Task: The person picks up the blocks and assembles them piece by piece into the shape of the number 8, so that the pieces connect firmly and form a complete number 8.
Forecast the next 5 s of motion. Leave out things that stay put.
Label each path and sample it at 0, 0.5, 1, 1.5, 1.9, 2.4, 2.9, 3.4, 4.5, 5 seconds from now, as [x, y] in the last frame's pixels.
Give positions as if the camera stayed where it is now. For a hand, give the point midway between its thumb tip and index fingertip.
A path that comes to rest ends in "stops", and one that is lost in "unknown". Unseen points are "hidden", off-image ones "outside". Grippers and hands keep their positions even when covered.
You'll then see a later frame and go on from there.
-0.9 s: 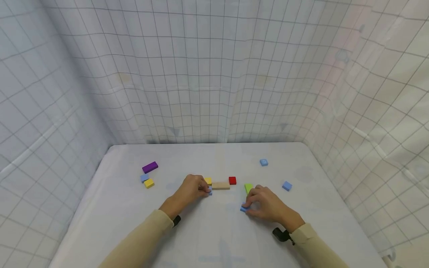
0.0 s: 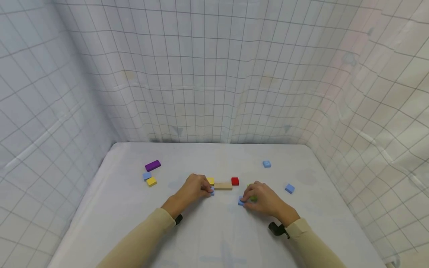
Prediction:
light blue square block: [241, 202] [241, 198] [240, 195] [238, 193] stops
right hand: [237, 204] [236, 201] [235, 198] [233, 195] [232, 194] [230, 193] [231, 193] [230, 194] [232, 191] [240, 188]

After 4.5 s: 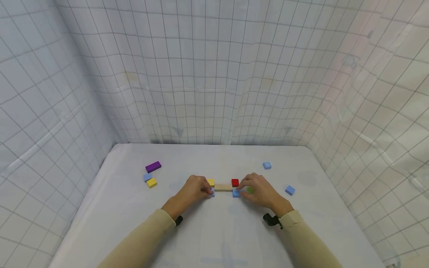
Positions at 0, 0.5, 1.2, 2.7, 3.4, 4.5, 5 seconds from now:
light blue square block: [290, 190] [290, 190] hidden [288, 191] [287, 193] [275, 200] [269, 205]
right hand: [233, 192] [241, 189] [259, 187] [279, 192] [278, 194] [266, 202] [261, 207]

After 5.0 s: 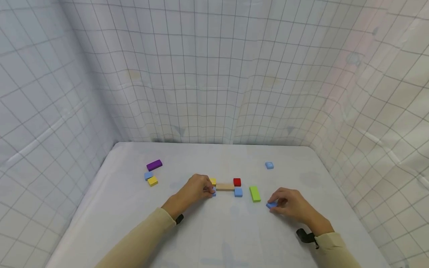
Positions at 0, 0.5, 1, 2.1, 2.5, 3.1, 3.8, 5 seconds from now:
light blue square block: [272, 205] [267, 208] [259, 210] [242, 205] [240, 203] stops
right hand: [263, 207] [259, 210] [251, 212] [235, 208] [233, 206] stops

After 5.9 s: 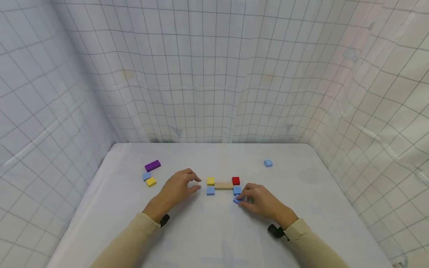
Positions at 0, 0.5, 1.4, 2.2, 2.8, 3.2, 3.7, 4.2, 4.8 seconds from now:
yellow square block: [151, 182] [151, 182] [152, 182] [152, 182] [155, 184] [158, 186] [164, 189] [171, 192] [178, 193]
left hand: [193, 185] [170, 178] [145, 184] [145, 185] [148, 187] [151, 189] [158, 191] [164, 194] [172, 197]

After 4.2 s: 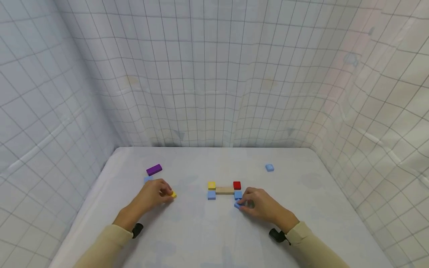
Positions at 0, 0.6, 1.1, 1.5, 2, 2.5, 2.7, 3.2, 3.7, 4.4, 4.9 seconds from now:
yellow square block: [172, 195] [180, 197] [186, 200] [191, 202] [197, 204] [205, 205] [208, 206] [211, 205] stops
left hand: [166, 198] [173, 200] [180, 203] [184, 206] [191, 207] [197, 208] [200, 208] [203, 207] stops

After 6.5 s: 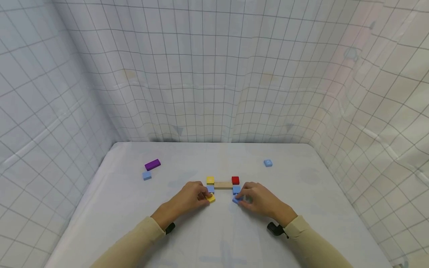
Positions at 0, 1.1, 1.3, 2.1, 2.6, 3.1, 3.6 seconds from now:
lime green rectangular block: hidden [253, 191] [254, 191] [254, 193] [254, 197] [254, 205] [249, 211]
right hand: [231, 202] [245, 197] [246, 197] [246, 199] [246, 204] [247, 210] [242, 216]

